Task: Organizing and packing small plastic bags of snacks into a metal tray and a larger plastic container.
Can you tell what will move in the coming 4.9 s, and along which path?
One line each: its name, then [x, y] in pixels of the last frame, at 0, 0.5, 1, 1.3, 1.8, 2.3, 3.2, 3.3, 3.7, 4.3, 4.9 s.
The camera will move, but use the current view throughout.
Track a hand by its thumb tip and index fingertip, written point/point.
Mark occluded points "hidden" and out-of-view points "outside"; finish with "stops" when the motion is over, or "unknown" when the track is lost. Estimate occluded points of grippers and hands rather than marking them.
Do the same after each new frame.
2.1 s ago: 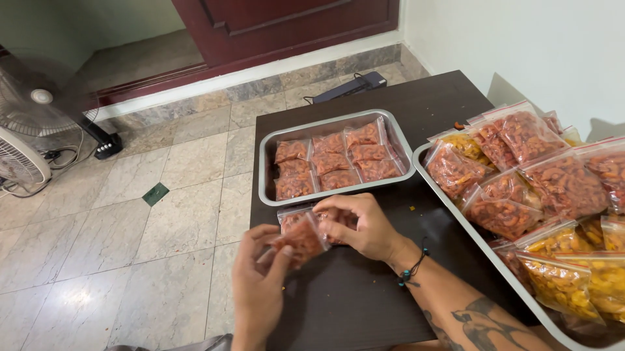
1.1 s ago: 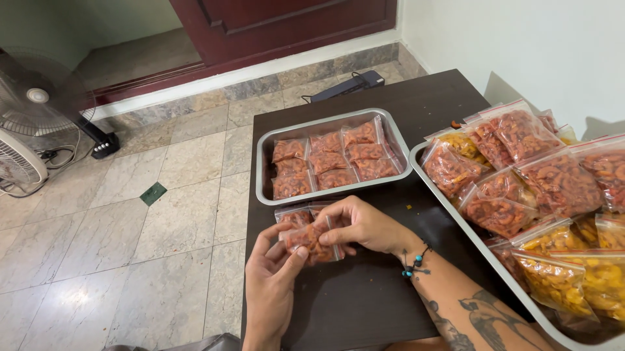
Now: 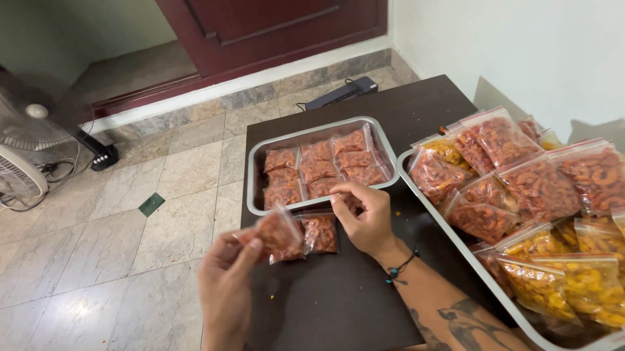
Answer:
small zip bag of red snacks: [275, 232] [283, 166] [287, 168] [286, 170] [295, 166] [288, 169] [284, 174] stops
small zip bag of red snacks: [288, 251] [288, 251] [288, 251] [288, 251] [288, 251] [288, 251] [288, 251] [288, 251] [288, 251] [288, 239] [250, 242]
left hand: [260, 242]/[258, 238] [277, 164]/[273, 158] [270, 170]/[267, 162] [279, 174]/[287, 171] [282, 163]/[283, 140] [286, 179]/[291, 178] [299, 182]/[292, 160] [294, 179]/[282, 158] [288, 249]/[274, 260] [278, 243]/[276, 252] [237, 252]/[229, 241]
right hand: [333, 197]/[329, 196] [342, 190]/[336, 186] [346, 189]/[336, 185] stops

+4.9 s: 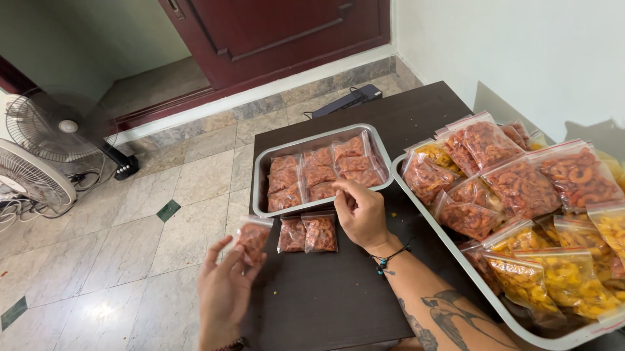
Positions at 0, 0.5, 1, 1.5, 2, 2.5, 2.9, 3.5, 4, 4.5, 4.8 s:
small zip bag of red snacks: [251, 239] [264, 161] [286, 160] [295, 161] [285, 163] stops
small zip bag of red snacks: [320, 233] [320, 233] [320, 233] [320, 233] [320, 233] [320, 233] [320, 233] [320, 233] [329, 227] [324, 223] [311, 222]
left hand: [240, 249]/[233, 238] [253, 166]/[243, 150] [292, 157]/[282, 146] [302, 169]/[299, 158] [313, 171]/[297, 155] [314, 206]/[303, 220] [330, 229]/[311, 239] [335, 231]/[311, 234] [330, 234]/[317, 230] [321, 233]/[303, 213] [305, 225]/[296, 209]

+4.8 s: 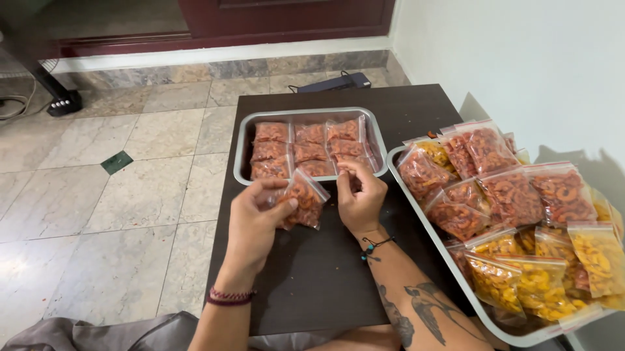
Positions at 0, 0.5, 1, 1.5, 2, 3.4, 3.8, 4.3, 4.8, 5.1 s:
small zip bag of red snacks: [302, 198] [314, 161] [317, 164] [301, 166] stops
small zip bag of red snacks: [310, 217] [310, 217] [310, 217] [310, 217] [310, 217] [302, 220] [304, 219] [316, 172] [306, 140] [301, 141]
left hand: [297, 200]/[287, 182] [317, 162]/[318, 151] [311, 161]/[326, 162] [306, 180]/[317, 173] [264, 235]/[270, 216] [279, 244]/[299, 223] [275, 245]/[295, 225] [247, 227]/[256, 210] stops
right hand: [345, 171]/[337, 164] [351, 167]/[345, 164] [350, 169]/[344, 164] [347, 167]/[340, 165] [315, 187]/[311, 187] [299, 215]/[298, 202] [298, 221]/[312, 212] [317, 173]/[314, 154] [304, 138]/[307, 125] [301, 127]/[299, 127]

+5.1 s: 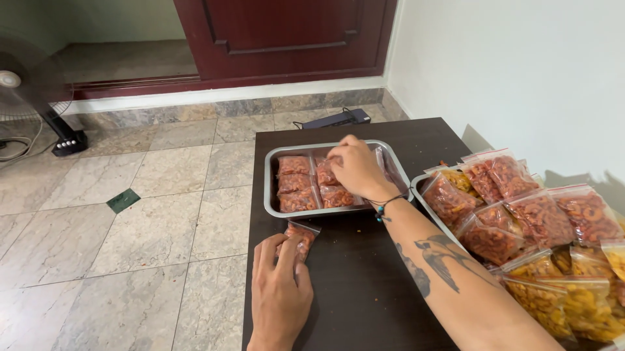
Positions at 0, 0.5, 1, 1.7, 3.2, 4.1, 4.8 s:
small zip bag of red snacks: [301, 238] [301, 238] [301, 238] [301, 238] [311, 274] [328, 158] [329, 158]
left hand: [293, 260]/[302, 241] [294, 261]/[302, 242] [294, 260]/[298, 241] [291, 257]/[296, 240] [286, 264]/[292, 243] [267, 260]/[274, 242] [268, 262]/[261, 244]
right hand: [332, 160]/[328, 161] [314, 197]/[319, 172] [314, 195]/[319, 174] [334, 179]/[321, 162] [312, 260]/[309, 251] [335, 146]/[328, 150] [336, 174]/[319, 156]

